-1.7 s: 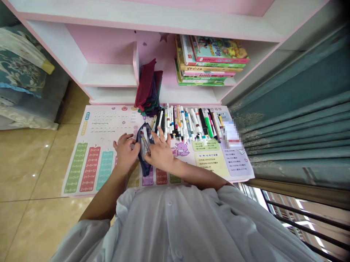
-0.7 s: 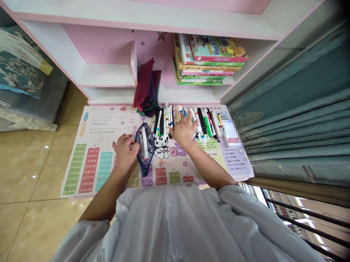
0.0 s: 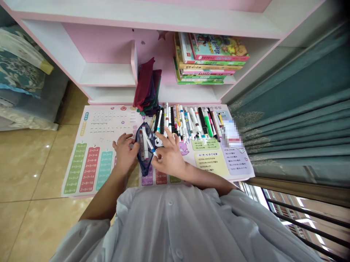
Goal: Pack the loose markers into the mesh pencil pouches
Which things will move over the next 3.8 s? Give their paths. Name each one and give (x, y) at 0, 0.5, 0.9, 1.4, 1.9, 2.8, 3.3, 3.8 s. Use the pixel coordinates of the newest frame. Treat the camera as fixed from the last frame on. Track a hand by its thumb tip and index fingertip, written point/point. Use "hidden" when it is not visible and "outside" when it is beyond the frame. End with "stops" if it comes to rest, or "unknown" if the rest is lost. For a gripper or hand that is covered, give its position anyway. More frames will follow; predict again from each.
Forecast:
navy mesh pencil pouch: (145, 149) (143, 149) (145, 149) (145, 149) (145, 149) (141, 149) (139, 152) (144, 167)
white marker with reddish-brown band: hidden hidden hidden hidden (162, 130) (143, 141) (141, 143) hidden
left hand: (135, 143)/(137, 147) (136, 143)/(137, 147) (136, 143)/(137, 146) (136, 143)/(137, 147) (136, 143)/(137, 147) (133, 143)/(136, 143) (130, 145)/(134, 145) (144, 154)/(149, 155)
right hand: (156, 157)/(158, 161) (144, 156)/(145, 154) (163, 128)/(166, 128) (169, 126)/(171, 123) (170, 142)/(171, 145) (141, 152)/(144, 153) (150, 142)/(150, 144) (158, 159)/(161, 161)

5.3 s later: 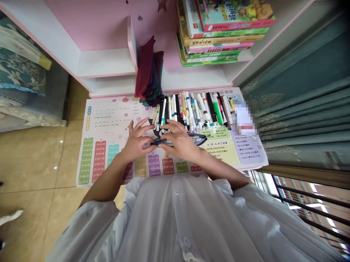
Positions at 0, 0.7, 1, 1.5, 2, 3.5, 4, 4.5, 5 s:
right hand: (159, 144)/(161, 142) (153, 141)/(156, 143) (158, 141)/(158, 144) (160, 142)/(160, 144) (161, 142)/(162, 145) (166, 141)/(167, 145) (168, 140)/(169, 144) (170, 140)/(171, 144) (173, 139)/(174, 144)

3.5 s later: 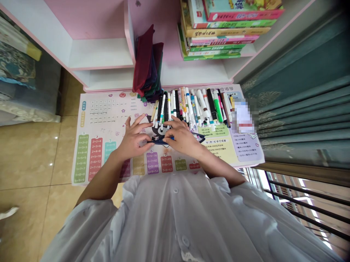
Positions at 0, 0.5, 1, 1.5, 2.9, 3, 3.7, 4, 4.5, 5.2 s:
right hand: (165, 139)/(166, 143) (167, 137)/(168, 142) (169, 137)/(170, 141) (172, 136)/(173, 141) (178, 135)/(178, 139) (178, 135)/(179, 140) (182, 134)/(183, 139) (183, 134)/(184, 139) (185, 133)/(186, 138) (189, 133)/(190, 137)

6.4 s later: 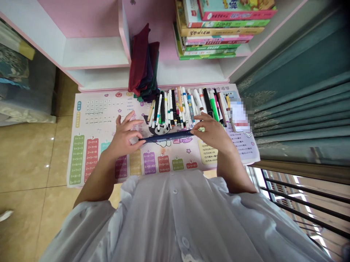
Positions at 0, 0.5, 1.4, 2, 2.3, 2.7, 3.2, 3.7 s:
navy mesh pencil pouch: (168, 135) (169, 135) (169, 135) (169, 135) (170, 136) (164, 140) (163, 142) (105, 106)
left hand: (145, 139)/(138, 142) (144, 139)/(138, 142) (144, 139)/(137, 142) (144, 139)/(137, 142) (143, 139)/(138, 142) (148, 142)/(145, 141) (140, 137)/(138, 142) (100, 110)/(106, 115)
right hand: (192, 130)/(192, 135) (194, 129)/(195, 134) (199, 128)/(199, 131) (201, 129)/(201, 132) (199, 129)/(198, 130) (186, 132)/(184, 136) (178, 135)/(179, 125) (159, 149)/(154, 148)

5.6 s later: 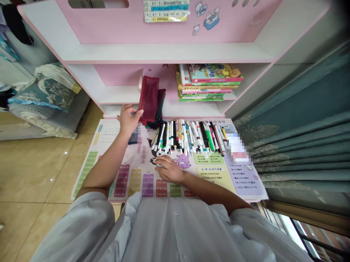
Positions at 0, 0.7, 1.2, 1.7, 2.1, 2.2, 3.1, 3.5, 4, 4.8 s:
right hand: (158, 170)/(155, 170) (167, 172)/(164, 166) (173, 165)/(172, 167) (172, 164)/(172, 165) (159, 161)/(161, 162) (155, 160)/(157, 163) (154, 160)/(158, 163) (155, 163)/(155, 165) (159, 160)/(160, 164) (162, 162)/(161, 166)

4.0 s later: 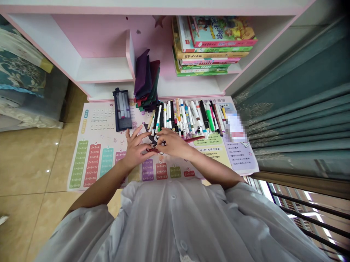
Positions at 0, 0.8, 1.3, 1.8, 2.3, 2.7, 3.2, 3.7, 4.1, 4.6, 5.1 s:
right hand: (157, 146)/(158, 149) (160, 147)/(159, 151) (162, 147)/(162, 151) (164, 146)/(165, 151) (167, 146)/(167, 150) (169, 145)/(169, 149) (173, 143)/(173, 148) (177, 143)/(176, 148) (178, 142)/(178, 147) (182, 142)/(181, 147) (185, 141)/(185, 146)

